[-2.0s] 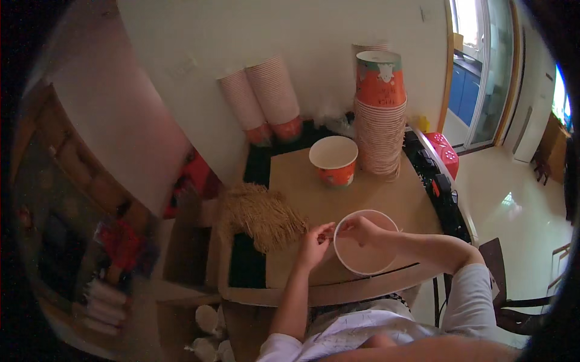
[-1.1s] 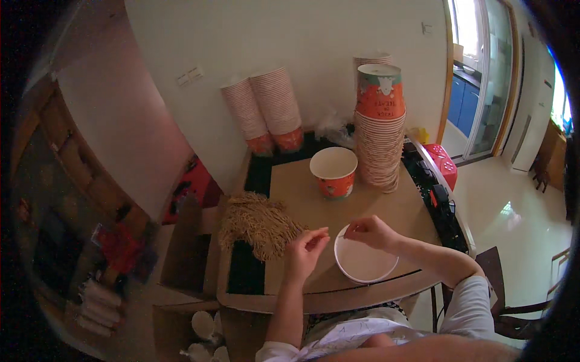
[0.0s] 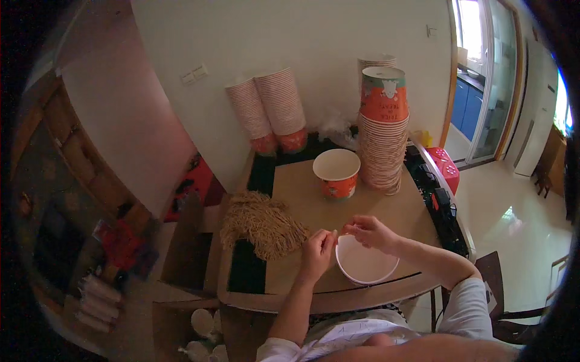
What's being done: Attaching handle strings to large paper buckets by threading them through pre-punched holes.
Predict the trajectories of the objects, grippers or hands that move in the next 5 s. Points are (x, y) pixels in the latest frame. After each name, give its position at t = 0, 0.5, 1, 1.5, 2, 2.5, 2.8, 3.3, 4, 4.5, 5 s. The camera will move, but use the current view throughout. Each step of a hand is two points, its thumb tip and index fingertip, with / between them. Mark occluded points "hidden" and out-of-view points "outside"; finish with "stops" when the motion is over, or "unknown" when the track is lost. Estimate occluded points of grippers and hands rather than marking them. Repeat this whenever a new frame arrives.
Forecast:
orange paper bucket with white interior: (367, 257) (367, 257) (367, 257) (367, 257) (367, 257) (367, 257) (367, 257) (352, 252) stops
tan handle string: (341, 234) (341, 236) (339, 245) (339, 246) (346, 244) (343, 240) (345, 239) (347, 237) (345, 241) (347, 239) (350, 237)
left hand: (333, 235)/(332, 240) (336, 237)/(334, 238) (328, 246)/(330, 239) (332, 249)/(335, 241) (335, 245)/(335, 244) (337, 237)/(341, 239) (343, 239)/(345, 237) (339, 232)/(336, 230) (343, 246)/(343, 245) (345, 242)/(342, 239) (347, 244)/(344, 238)
right hand: (348, 229)/(346, 234) (347, 233)/(346, 237) (346, 249)/(345, 247) (343, 247)/(343, 246) (353, 247)/(352, 239) (335, 268)/(326, 264) (334, 234)/(330, 230) (348, 230)/(347, 234) stops

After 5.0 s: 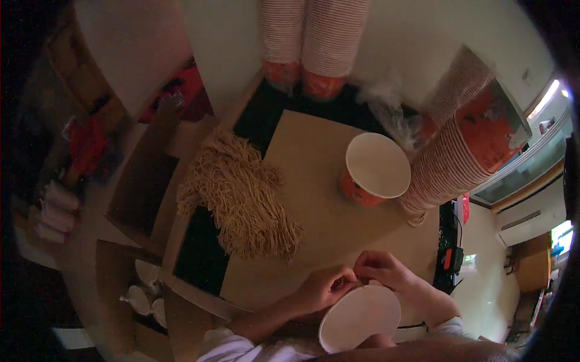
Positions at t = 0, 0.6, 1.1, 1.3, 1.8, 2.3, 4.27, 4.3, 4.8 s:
tan handle string: (361, 281) (360, 280) (361, 278) (360, 277) (359, 281) (357, 283) (351, 306) stops
left hand: (353, 287)/(353, 279) (352, 291)/(360, 282) (354, 288)/(355, 280) (354, 284)/(352, 278) (353, 285)/(353, 277) (352, 279)/(355, 277) (346, 274)/(350, 278) stops

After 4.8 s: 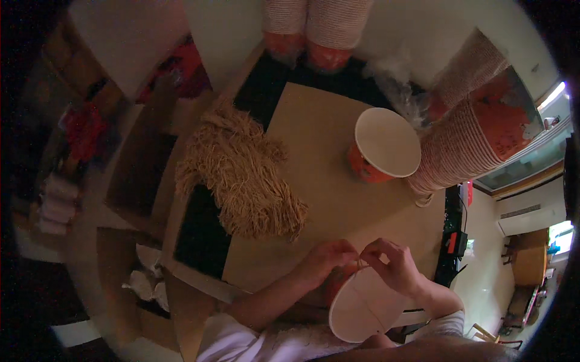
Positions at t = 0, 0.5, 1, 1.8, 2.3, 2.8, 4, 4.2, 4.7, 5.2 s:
tan handle string: (357, 291) (356, 291) (356, 267) (366, 309) (367, 307) (363, 305) (358, 261) (357, 251) (358, 246) (371, 244)
left hand: (352, 255)/(355, 258) (354, 253)/(356, 257) (348, 252)/(352, 254) (350, 253)/(356, 257) (349, 254)/(352, 259) (350, 256)/(357, 260) (350, 253)/(353, 253) (348, 245)/(351, 243) (349, 240)/(349, 232) outside
right hand: (366, 260)/(368, 256) (366, 251)/(366, 249) (364, 255)/(364, 251) (363, 264)/(364, 259) (364, 264)/(366, 258) (365, 270)/(363, 261) (365, 254)/(363, 251) (368, 243)/(363, 243) (369, 240)/(367, 239) (381, 236)/(380, 229)

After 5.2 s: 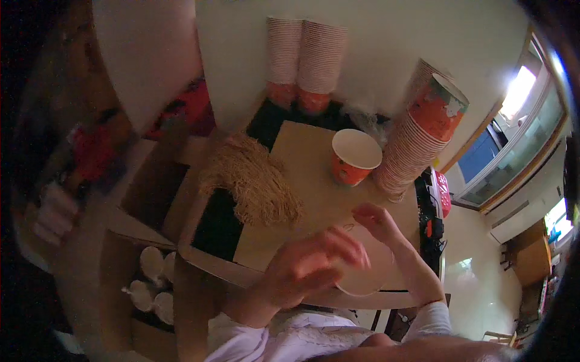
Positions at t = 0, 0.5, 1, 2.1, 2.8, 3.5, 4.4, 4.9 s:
left hand: (332, 268)/(352, 253) (228, 328)/(285, 338) (334, 239)/(337, 229) (343, 226)/(340, 229) (340, 224)/(336, 227) (344, 221)/(345, 222) (341, 226)/(335, 230) (336, 227)/(336, 223)

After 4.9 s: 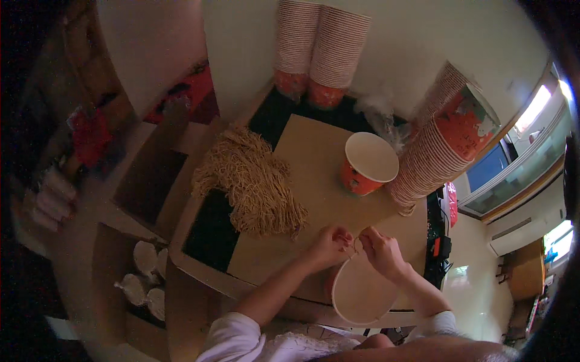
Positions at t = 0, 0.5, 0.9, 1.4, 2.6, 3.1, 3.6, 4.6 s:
left hand: (346, 241)/(347, 236) (355, 243)/(355, 236) (357, 238)/(358, 239) (357, 235)/(356, 233) (356, 251)/(351, 249) (358, 243)/(353, 247) (355, 240)/(354, 240) (352, 239)/(354, 240)

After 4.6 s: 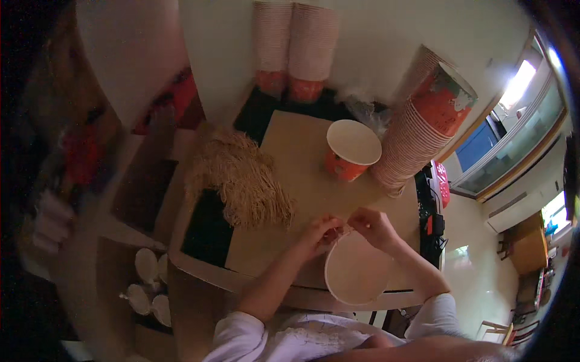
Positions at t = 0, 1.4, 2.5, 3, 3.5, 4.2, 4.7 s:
left hand: (340, 223)/(342, 224) (346, 233)/(340, 229) (343, 234)/(347, 227) (343, 233)/(345, 227) (343, 232)/(344, 226) (342, 229)/(343, 227) (337, 221)/(342, 225)

